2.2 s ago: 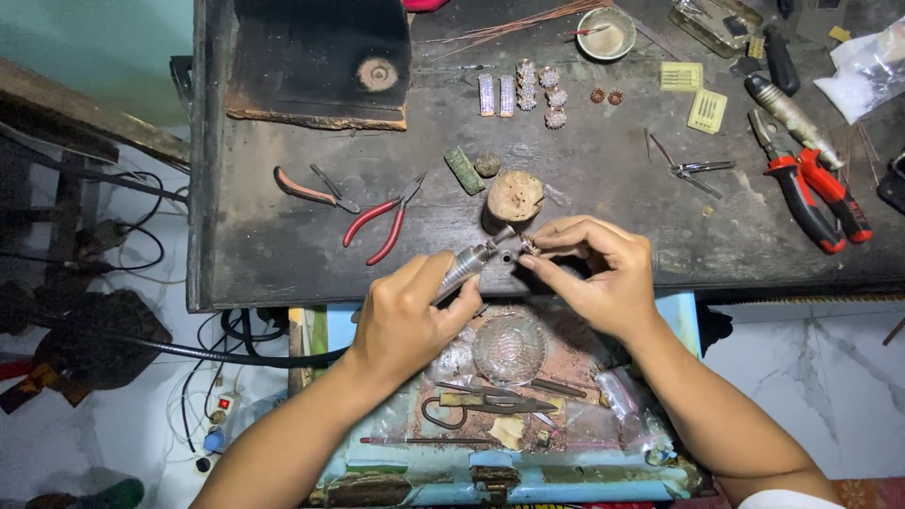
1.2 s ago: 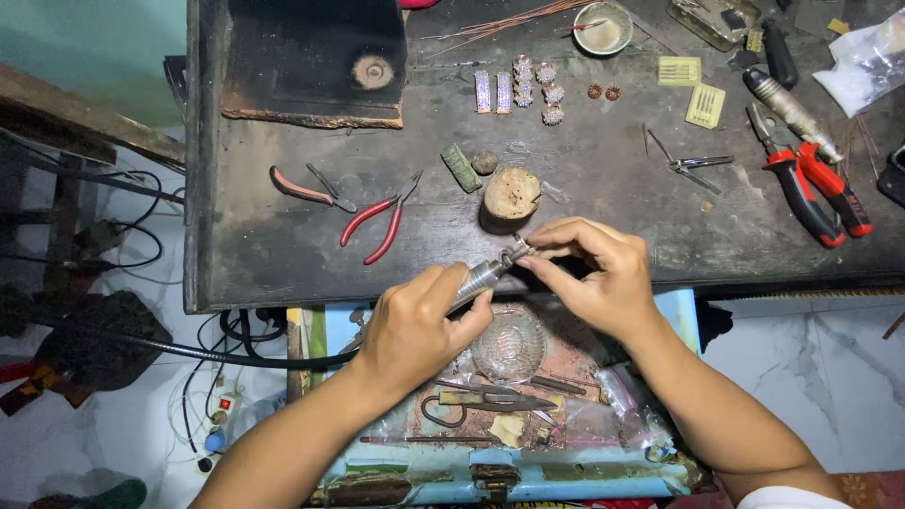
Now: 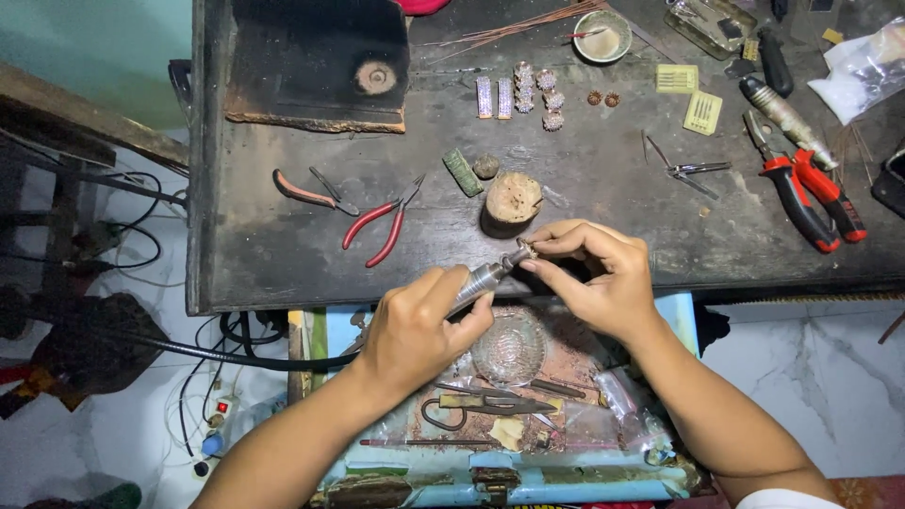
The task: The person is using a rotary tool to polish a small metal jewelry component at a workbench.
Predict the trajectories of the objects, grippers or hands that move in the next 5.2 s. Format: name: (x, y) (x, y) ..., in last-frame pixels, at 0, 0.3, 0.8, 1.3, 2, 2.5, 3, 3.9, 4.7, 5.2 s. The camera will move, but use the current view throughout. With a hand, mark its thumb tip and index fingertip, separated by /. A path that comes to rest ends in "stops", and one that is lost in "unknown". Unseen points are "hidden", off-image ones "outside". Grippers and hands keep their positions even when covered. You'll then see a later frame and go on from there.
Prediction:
silver rotary tool handpiece: (474, 283) (474, 285) (438, 262) (447, 267) (479, 302) (472, 286) (479, 295) (474, 289) (437, 258) (438, 252)
ornate copper-colored ring: (526, 250) (527, 251) (538, 271) (547, 277) (541, 267) (536, 262) (531, 257) (528, 256) (551, 277) (561, 282)
left hand: (486, 296)/(472, 285) (486, 296)/(469, 287) (460, 265)/(447, 262) (467, 272)/(455, 268) (491, 314)/(473, 294) (485, 298)/(468, 284) (494, 305)/(477, 291) (490, 300)/(473, 285) (453, 262)/(441, 256) (454, 256)/(440, 251)
right hand: (525, 258)/(543, 253) (525, 258)/(540, 253) (532, 273)/(547, 271) (542, 282)/(560, 281) (540, 272)/(558, 268) (535, 263)/(548, 262) (526, 263)/(540, 261) (527, 257)/(538, 257) (550, 279)/(564, 274) (574, 286)/(600, 271)

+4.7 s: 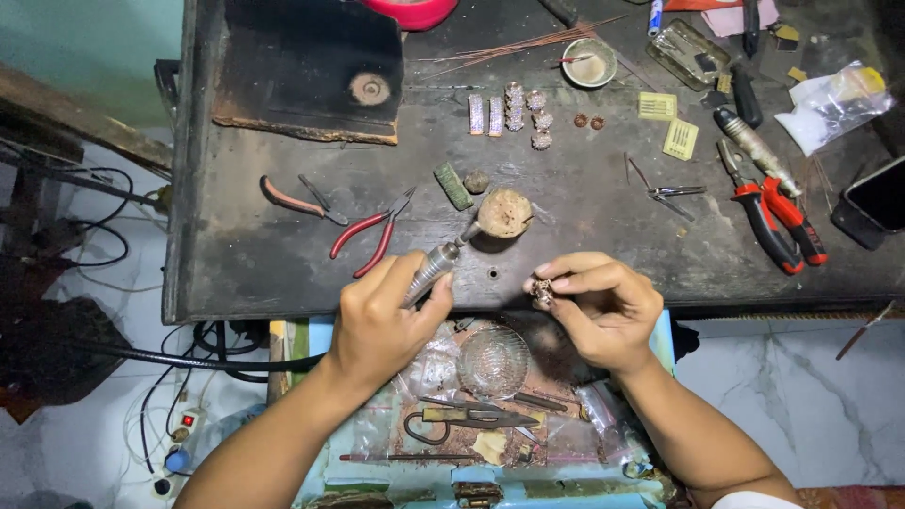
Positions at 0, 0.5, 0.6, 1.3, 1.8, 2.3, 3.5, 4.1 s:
silver rotary tool handpiece: (428, 271) (430, 265) (430, 265) (423, 263) (420, 262) (405, 252) (409, 240) (408, 241)
ornate copper-colored ring: (542, 293) (550, 299) (551, 299) (569, 294) (561, 281) (561, 213) (515, 77) (514, 80)
left hand: (445, 275)/(432, 269) (446, 269)/(432, 264) (446, 268)/(430, 264) (440, 265)/(426, 259) (438, 261)/(425, 258) (426, 251)/(412, 242) (427, 242)/(411, 233) (429, 242)/(414, 234)
right hand: (540, 295)/(554, 291) (563, 302)/(589, 288) (566, 301)/(592, 287) (575, 300)/(606, 270) (560, 293)/(582, 261) (566, 226)/(579, 201) (520, 79)/(519, 68) (517, 80)/(516, 73)

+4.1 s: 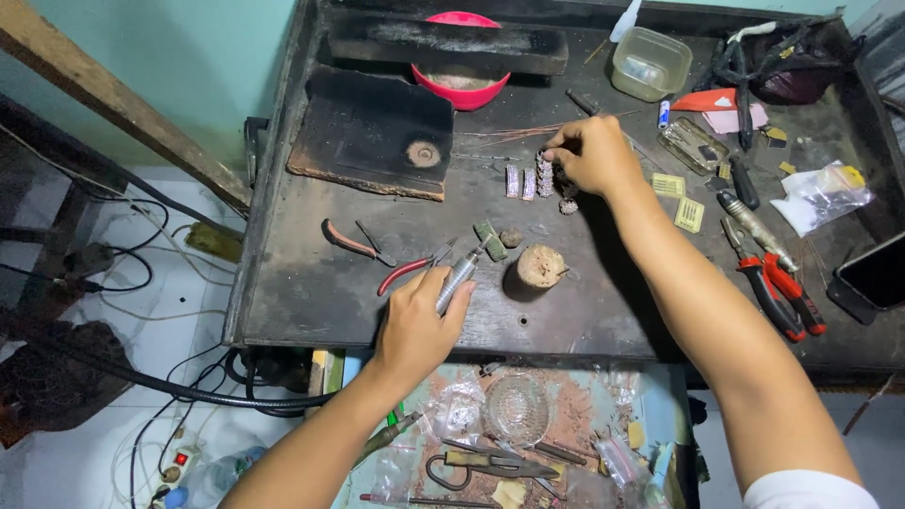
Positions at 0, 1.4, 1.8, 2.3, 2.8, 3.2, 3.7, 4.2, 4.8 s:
silver rotary tool handpiece: (454, 283) (453, 283) (454, 283) (455, 284) (456, 283) (456, 284) (463, 287) (506, 314) (516, 326)
ornate copper-colored ring: (544, 189) (545, 189) (547, 186) (562, 182) (616, 184) (608, 201) (606, 270) (564, 301) (566, 306)
left hand: (473, 285)/(458, 278) (472, 286)/(457, 277) (470, 285)/(456, 276) (471, 284)/(457, 277) (474, 285)/(459, 278) (475, 286)/(460, 278) (481, 290)/(469, 281) (517, 326)/(509, 308) (523, 340)/(519, 314)
right hand: (549, 156)/(548, 150) (545, 200)/(550, 185) (545, 198)/(550, 184) (564, 194)/(564, 178) (615, 192)/(619, 180) (611, 213)/(614, 191) (610, 274)/(614, 257) (563, 314)/(573, 296) (567, 312)/(579, 301)

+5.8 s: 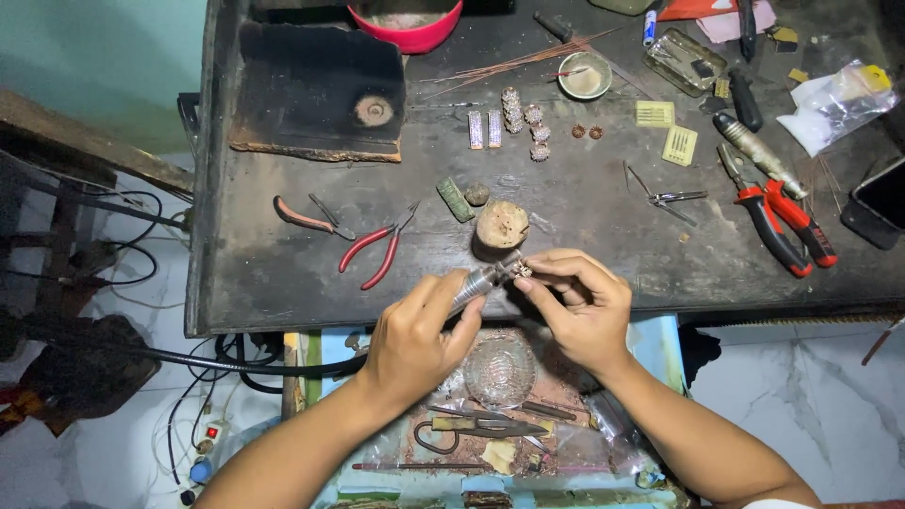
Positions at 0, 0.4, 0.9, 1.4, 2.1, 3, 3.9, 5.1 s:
silver rotary tool handpiece: (474, 286) (477, 295) (471, 291) (471, 295) (465, 291) (453, 284) (459, 286) (455, 279)
left hand: (481, 302)/(473, 277) (487, 309)/(477, 282) (482, 305)/(470, 283) (480, 307)/(472, 289) (473, 303)/(463, 286) (465, 297)/(452, 280) (467, 299)/(458, 283) (465, 292)/(451, 277)

